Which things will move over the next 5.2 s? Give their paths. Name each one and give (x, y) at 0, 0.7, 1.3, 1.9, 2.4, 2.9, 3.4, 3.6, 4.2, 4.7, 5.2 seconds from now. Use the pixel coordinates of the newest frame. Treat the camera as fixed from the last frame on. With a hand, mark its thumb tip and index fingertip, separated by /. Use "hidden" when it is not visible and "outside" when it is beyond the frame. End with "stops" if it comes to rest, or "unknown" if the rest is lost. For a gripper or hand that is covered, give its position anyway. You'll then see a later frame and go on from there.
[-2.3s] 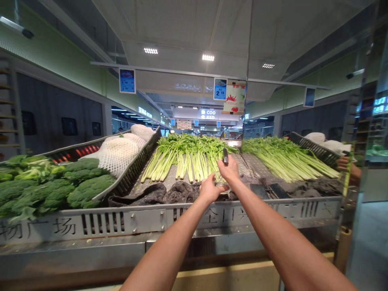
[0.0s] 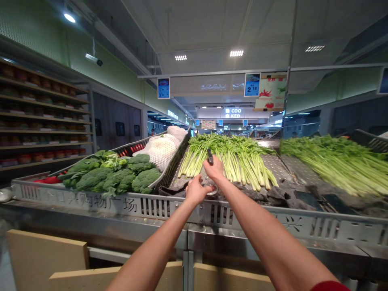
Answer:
clear spray bottle with black nozzle: (210, 174) (209, 162) (227, 160) (242, 167) (254, 174) (262, 177) (282, 187) (286, 186) (293, 187) (288, 177) (275, 180)
left hand: (214, 187)/(204, 178) (212, 178)/(202, 169) (232, 177)/(219, 166) (250, 184)/(235, 172) (259, 191)/(243, 176) (269, 195)/(252, 181) (291, 207)/(270, 190) (293, 207)/(272, 189) (303, 210)/(281, 193) (295, 197)/(273, 179) (281, 197)/(262, 181)
right hand: (206, 161)/(207, 163) (206, 152)/(206, 153) (225, 150)/(224, 152) (240, 157)/(240, 158) (251, 162)/(250, 164) (258, 165)/(257, 166) (278, 172)/(276, 172) (282, 173)/(280, 173) (289, 174)/(287, 175) (284, 164)/(283, 165) (271, 165)/(270, 166)

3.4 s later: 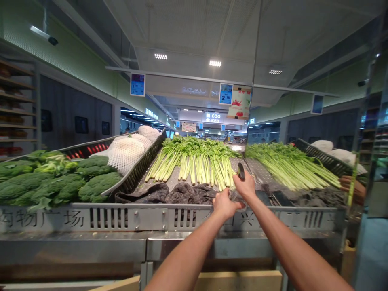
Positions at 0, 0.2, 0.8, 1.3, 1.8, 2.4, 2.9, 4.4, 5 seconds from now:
clear spray bottle with black nozzle: (239, 188) (242, 187) (248, 187) (244, 179) (234, 181) (217, 178) (204, 177) (182, 181) (204, 176)
left hand: (245, 206)/(230, 191) (246, 205)/(232, 190) (253, 207)/(239, 193) (247, 196)/(233, 181) (237, 197)/(224, 183) (219, 194)/(208, 181) (207, 194)/(197, 181) (185, 196)/(175, 185) (207, 192)/(196, 178)
right hand: (236, 175)/(236, 175) (239, 175)/(239, 175) (245, 176)/(244, 176) (241, 167)/(241, 168) (231, 168)/(231, 169) (214, 166)/(215, 168) (202, 166)/(203, 168) (180, 168)/(180, 170) (202, 165)/(202, 165)

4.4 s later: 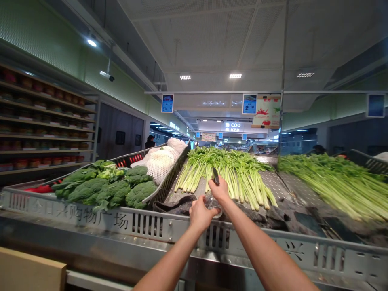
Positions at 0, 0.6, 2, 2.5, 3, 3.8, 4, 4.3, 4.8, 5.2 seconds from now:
clear spray bottle with black nozzle: (214, 195) (238, 191) (278, 204) (283, 205) (261, 207) (225, 199) (219, 199) (215, 200) (201, 192) (201, 199)
left hand: (218, 211)/(206, 198) (243, 209)/(228, 192) (285, 222)/(267, 208) (291, 227)/(271, 210) unknown
right hand: (212, 181)/(211, 183) (235, 178)/(235, 178) (273, 188)/(273, 189) (278, 191)/(277, 191) (256, 194)/(259, 188) (258, 200)/(256, 194) (245, 202)/(241, 197) (222, 215)/(222, 200) (208, 212)/(210, 197) (211, 218)/(210, 201)

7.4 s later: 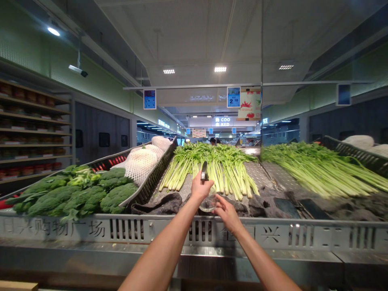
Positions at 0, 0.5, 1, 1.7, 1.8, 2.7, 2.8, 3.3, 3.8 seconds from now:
clear spray bottle with black nozzle: (207, 189) (209, 188) (222, 190) (225, 190) (228, 189) (252, 197) stops
left hand: (211, 182)/(208, 180) (213, 181)/(210, 178) (225, 182)/(223, 180) (230, 183)/(226, 181) (233, 182)/(229, 179) (257, 194)/(250, 179) (256, 194)/(250, 179) (258, 196)/(254, 182) (257, 195)/(253, 182)
right hand: (216, 209)/(213, 195) (217, 206)/(215, 193) (232, 203)/(229, 195) (233, 206)/(233, 196) (234, 208)/(235, 195) (248, 214)/(254, 202) stops

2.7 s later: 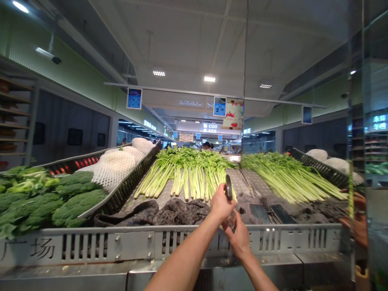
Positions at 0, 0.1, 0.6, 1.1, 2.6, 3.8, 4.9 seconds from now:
clear spray bottle with black nozzle: (229, 205) (230, 204) (230, 207) (229, 206) (222, 211) (224, 206) (226, 209)
left hand: (233, 202)/(228, 186) (233, 202)/(228, 187) (234, 204)/(231, 189) (233, 203)/(231, 189) (224, 206)/(220, 190) (232, 233)/(219, 209) unknown
right hand: (224, 222)/(231, 209) (224, 222)/(231, 209) (224, 224)/(232, 209) (224, 224)/(233, 209) (217, 229)/(224, 211) (219, 193)/(220, 189) (225, 196)/(224, 193)

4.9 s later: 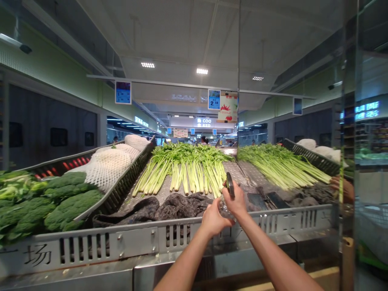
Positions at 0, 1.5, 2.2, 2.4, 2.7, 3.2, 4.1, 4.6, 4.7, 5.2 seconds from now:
clear spray bottle with black nozzle: (227, 200) (223, 198) (226, 197) (227, 196) (228, 196) (229, 196) (229, 195) (228, 189) (226, 189) (218, 184)
right hand: (225, 188)/(224, 184) (219, 188)/(221, 184) (223, 187)/(224, 183) (222, 186)/(224, 184) (224, 185)/(226, 185) (224, 185)/(225, 182) (226, 186)/(227, 182) (224, 179)/(225, 178) (223, 178)/(224, 179) (214, 174)/(215, 174)

